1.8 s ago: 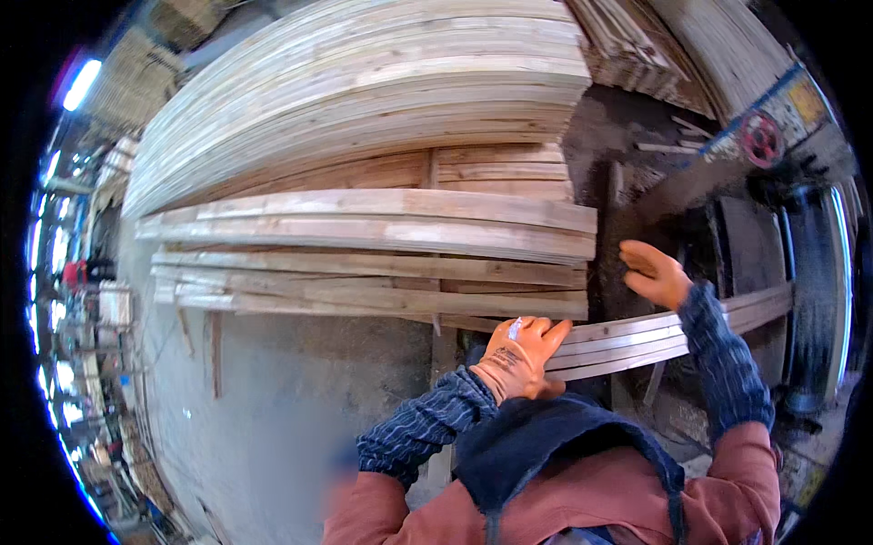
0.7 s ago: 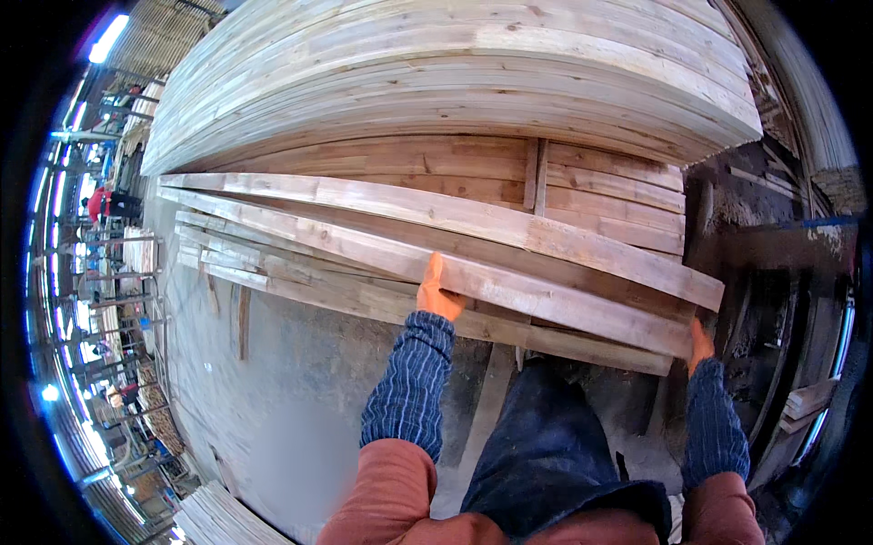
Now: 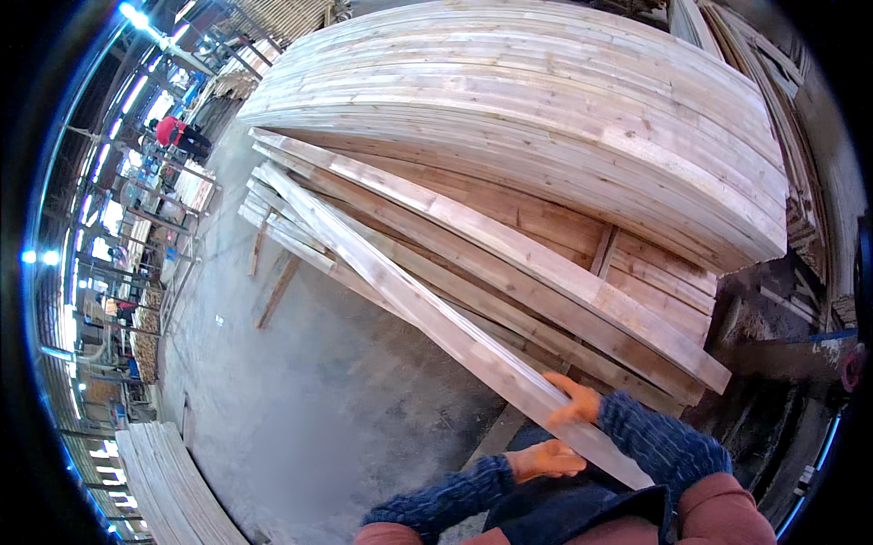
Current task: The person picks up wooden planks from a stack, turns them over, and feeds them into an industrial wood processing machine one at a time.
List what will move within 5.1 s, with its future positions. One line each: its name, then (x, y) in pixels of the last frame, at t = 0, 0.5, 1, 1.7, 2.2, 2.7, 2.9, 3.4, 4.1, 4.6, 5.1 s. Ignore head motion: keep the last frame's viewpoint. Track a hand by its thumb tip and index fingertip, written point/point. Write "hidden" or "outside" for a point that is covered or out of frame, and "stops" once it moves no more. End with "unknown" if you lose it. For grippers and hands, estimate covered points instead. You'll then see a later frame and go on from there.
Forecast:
bundle of long pale wooden planks: (430, 316) (533, 383) (593, 457) (685, 497) (691, 490) (694, 513) (677, 512) (662, 527) (684, 520) (742, 518) (790, 476)
left hand: (575, 466)/(581, 457) (468, 375)/(507, 336) (476, 396)/(496, 367) (619, 482)/(652, 442) (540, 445)/(582, 403) (629, 484)/(652, 446) (655, 496)/(679, 450) (538, 470)/(569, 427) (605, 486)/(634, 435) (685, 508)/(703, 479) (600, 322)/(587, 309)
right hand: (550, 426)/(544, 378) (632, 502)/(647, 446) (640, 513)/(659, 467) (681, 494)/(710, 465) (717, 503)/(737, 465) (719, 505)/(745, 471) (693, 501)/(710, 461) (727, 512)/(743, 475) (680, 504)/(692, 468) (702, 515)/(718, 473) (736, 469)/(746, 437)

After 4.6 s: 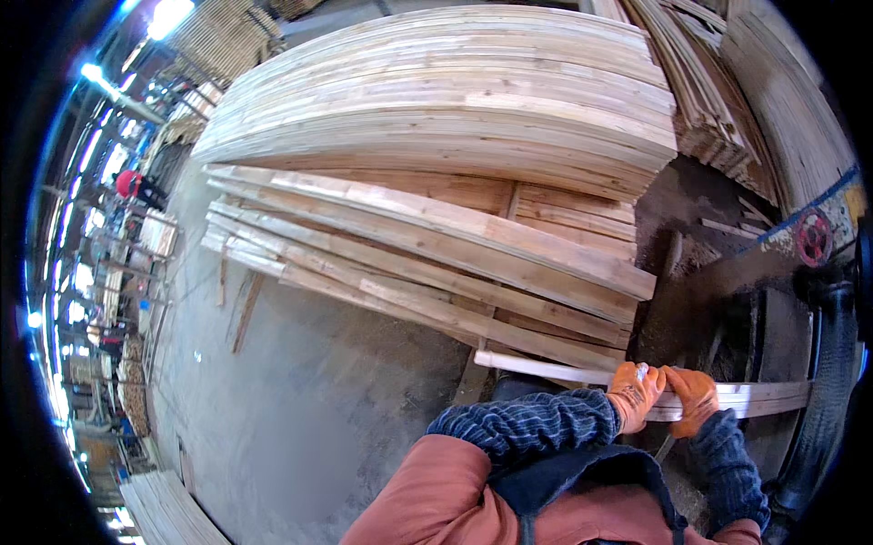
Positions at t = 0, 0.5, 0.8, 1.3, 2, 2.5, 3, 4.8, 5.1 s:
bundle of long pale wooden planks: (709, 399) (754, 340) (754, 340) (754, 340) hidden hidden hidden hidden hidden
bundle of long pale wooden planks: (436, 215) (436, 215) (434, 219) (383, 241) (353, 239) (425, 292) (613, 374) (638, 399) (618, 387)
left hand: (644, 414)/(652, 379) (493, 253)/(488, 251) (479, 259)/(471, 231) (449, 262)/(453, 261) (427, 304)/(440, 269) (390, 312)/(409, 282) (457, 340)/(467, 302) (559, 407)/(579, 352) (497, 379)/(513, 337)
right hand: (674, 423)/(669, 370) (691, 361)/(690, 328) (552, 276)/(567, 244) (520, 301)/(541, 295) (525, 345)/(517, 315) (605, 408)/(606, 357) (675, 414)/(690, 363) (684, 415)/(681, 369) (704, 409)/(717, 360)

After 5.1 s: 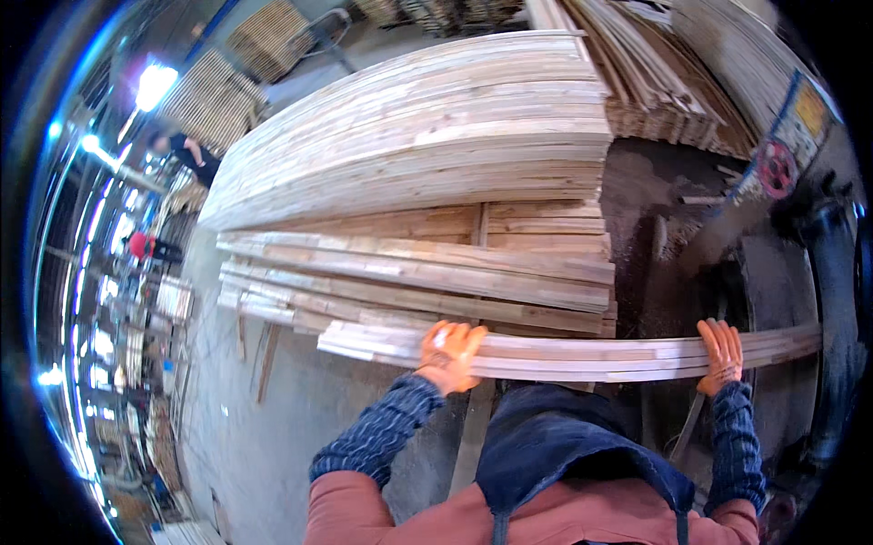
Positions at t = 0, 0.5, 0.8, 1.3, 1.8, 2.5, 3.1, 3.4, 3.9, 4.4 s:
bundle of long pale wooden planks: (580, 360) (602, 360) (644, 362) (745, 333) (745, 333) hidden hidden hidden hidden hidden
bundle of long pale wooden planks: (423, 274) (423, 274) (423, 274) (423, 274) (423, 274) (393, 280) (360, 293) (346, 291) (390, 303) (541, 372)
left hand: (474, 373)/(480, 331) (521, 379)/(523, 320) (566, 386)/(573, 329) (596, 380)/(601, 343) (477, 336)/(476, 336) (450, 304)/(431, 287) (455, 340)/(449, 321) (498, 361)/(509, 360) (386, 335)/(410, 295) (395, 342)/(402, 316)
right hand: (703, 378)/(702, 323) (677, 382)/(663, 326) (663, 387)/(644, 329) (680, 373)/(678, 333) (636, 300)/(631, 313) (643, 313)/(652, 320) (503, 316)/(512, 318) (442, 336)/(444, 320) (580, 380)/(580, 339) (608, 402)/(595, 346)

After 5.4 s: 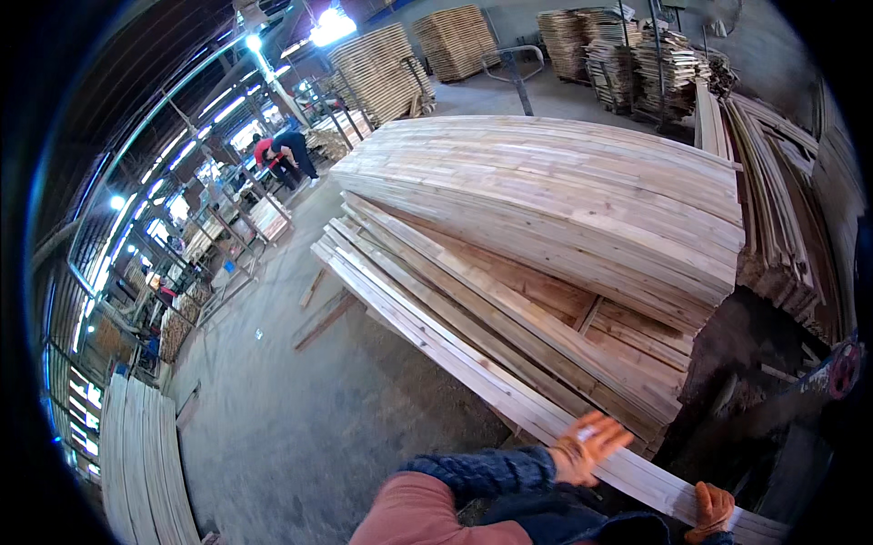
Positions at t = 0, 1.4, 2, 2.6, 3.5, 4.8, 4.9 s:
bundle of long pale wooden planks: (539, 416) (583, 450) (649, 488) (734, 521) hidden hidden hidden
bundle of long pale wooden planks: (498, 297) (498, 297) (498, 297) (498, 297) (508, 287) (485, 329) (506, 364)
left hand: (594, 478)/(630, 430) (528, 445)/(555, 402) (566, 473)/(604, 431) (625, 471)/(638, 447) (547, 336)/(542, 335) (476, 366)/(505, 339) (462, 369)/(496, 352)
right hand: (691, 517)/(708, 477) (696, 524)/(713, 478) (684, 521)/(701, 477) (695, 445)/(704, 419) (697, 428)/(688, 435) (590, 474)/(600, 450) (594, 502)/(612, 468)

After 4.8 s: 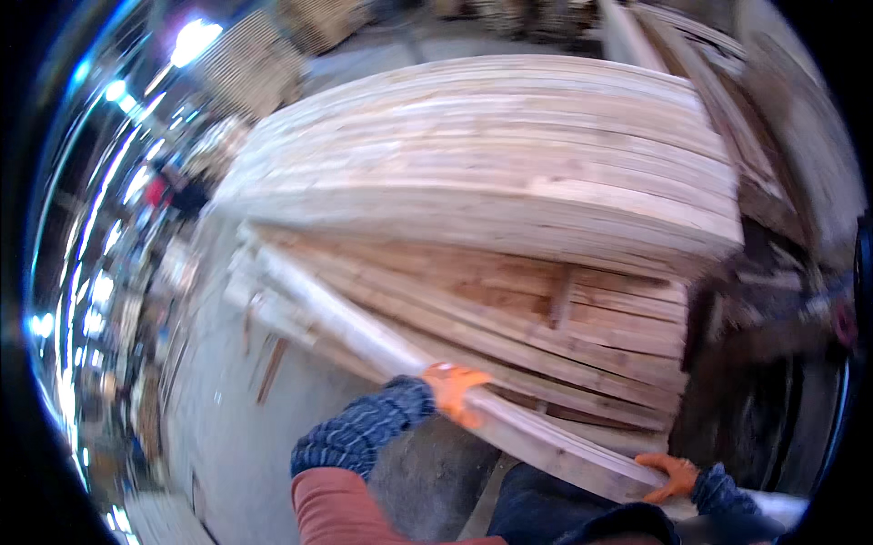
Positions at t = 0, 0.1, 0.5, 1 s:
bundle of long pale wooden planks: (471, 406) (512, 428) (599, 474) (703, 465)
left hand: (469, 424)/(486, 375) (452, 426)/(478, 385) (464, 445)/(490, 403) (571, 439)/(584, 421)
right hand: (642, 500)/(637, 458) (653, 518)/(655, 470) (659, 513)/(664, 468) (739, 474)/(759, 443)

